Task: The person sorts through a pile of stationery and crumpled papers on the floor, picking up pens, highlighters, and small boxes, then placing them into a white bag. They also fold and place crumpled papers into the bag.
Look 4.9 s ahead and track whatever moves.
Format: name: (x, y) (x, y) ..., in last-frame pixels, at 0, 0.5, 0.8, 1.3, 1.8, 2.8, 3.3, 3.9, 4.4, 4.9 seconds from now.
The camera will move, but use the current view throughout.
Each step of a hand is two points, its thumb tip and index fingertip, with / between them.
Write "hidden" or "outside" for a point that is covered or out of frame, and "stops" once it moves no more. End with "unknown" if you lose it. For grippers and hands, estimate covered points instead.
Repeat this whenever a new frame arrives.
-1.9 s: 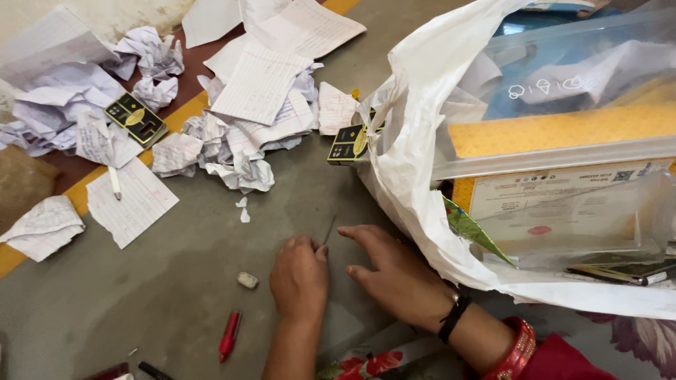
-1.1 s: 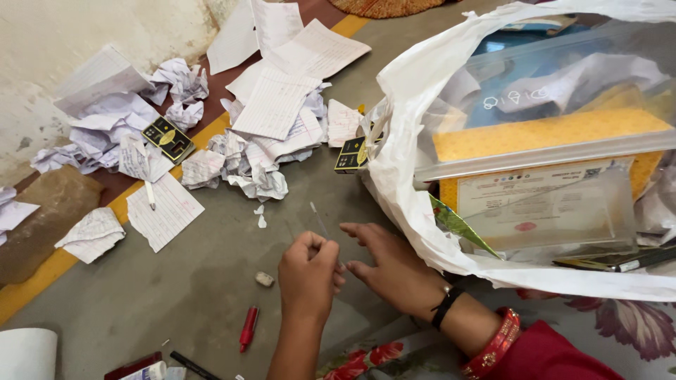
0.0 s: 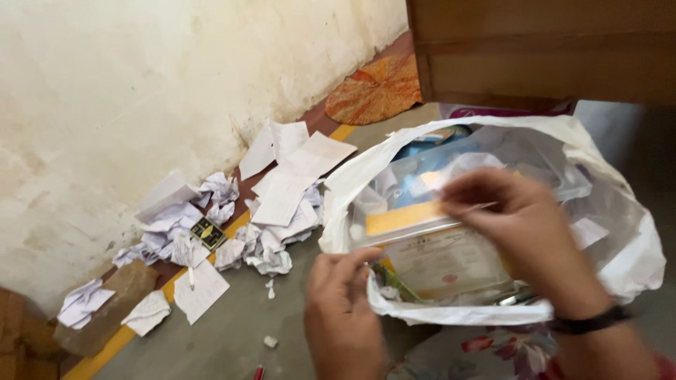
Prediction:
white plastic bag: (491, 222) (464, 227) (476, 227) (479, 228) (473, 226) (484, 217) (474, 203) stops
crumpled white written paper: (147, 313) (147, 313) (147, 313) (147, 313) (147, 313) (147, 313) (147, 313) (147, 313) (137, 320) (164, 311)
left hand: (363, 272)/(371, 253) (563, 186)/(575, 141) (619, 187)/(633, 168) (604, 184)/(606, 167) (611, 203)/(617, 193) (344, 275)/(354, 270) (183, 357)/(184, 343) (148, 372)/(126, 350) (128, 365)/(102, 343) (130, 363)/(100, 347)
right hand: (451, 211)/(449, 201) (605, 187)/(618, 189) (641, 165)/(629, 171) (639, 165)/(659, 163) (626, 199)/(628, 198) (379, 242)/(380, 193) (232, 352)/(212, 312) (190, 350)/(180, 320) (148, 337)/(129, 308) (164, 343)/(161, 329)

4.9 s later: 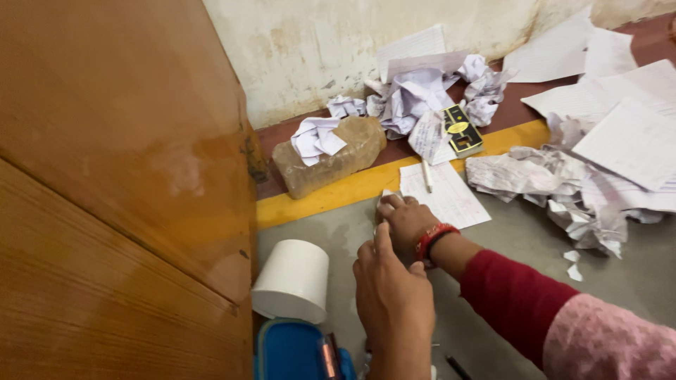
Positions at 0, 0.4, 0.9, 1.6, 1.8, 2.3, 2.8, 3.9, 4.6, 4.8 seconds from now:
crumpled white written paper: (389, 198) (441, 208) (451, 206) (453, 207) (455, 208) (462, 215) (520, 292) outside outside outside
torn lined paper sheet: (446, 195) (446, 195) (446, 195) (446, 195) (431, 193) (443, 187) (496, 257) (531, 295) stops
crumpled pinkish paper: (496, 174) (496, 174) (506, 180) (515, 171) (516, 168) (510, 168) (559, 209) (619, 230) stops
white pen: (427, 175) (427, 175) (427, 175) (427, 175) (427, 175) (419, 148) (405, 171) stops
left hand: (419, 265)/(379, 219) (421, 270)/(386, 230) (422, 273)/(394, 236) (420, 278)/(402, 251) (423, 280)/(405, 254) (426, 284)/(408, 258) (447, 300)/(432, 271) outside outside outside
right hand: (382, 235)/(379, 216) (432, 201)/(458, 170) (442, 218)/(473, 198) (445, 222)/(477, 193) (448, 222)/(481, 199) (478, 211)/(479, 196) (539, 291)/(537, 276) outside outside outside

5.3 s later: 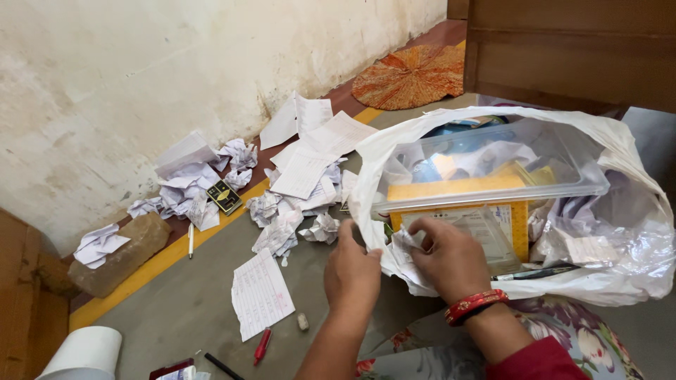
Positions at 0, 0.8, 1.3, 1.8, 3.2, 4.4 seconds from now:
white plastic bag: (509, 206) (514, 212) (490, 212) stops
torn lined paper sheet: (261, 293) (261, 293) (261, 293) (257, 281) (275, 283) (316, 260)
left hand: (380, 248)/(349, 217) (391, 262)/(387, 242) (328, 268)/(325, 256) (284, 306)/(278, 294) (300, 300)/(270, 281) (287, 282)/(292, 276)
right hand: (413, 250)/(413, 235) (404, 269)/(411, 273) (361, 262)/(353, 243) (329, 309)/(317, 275) (325, 323)/(319, 292) (311, 271)/(314, 262)

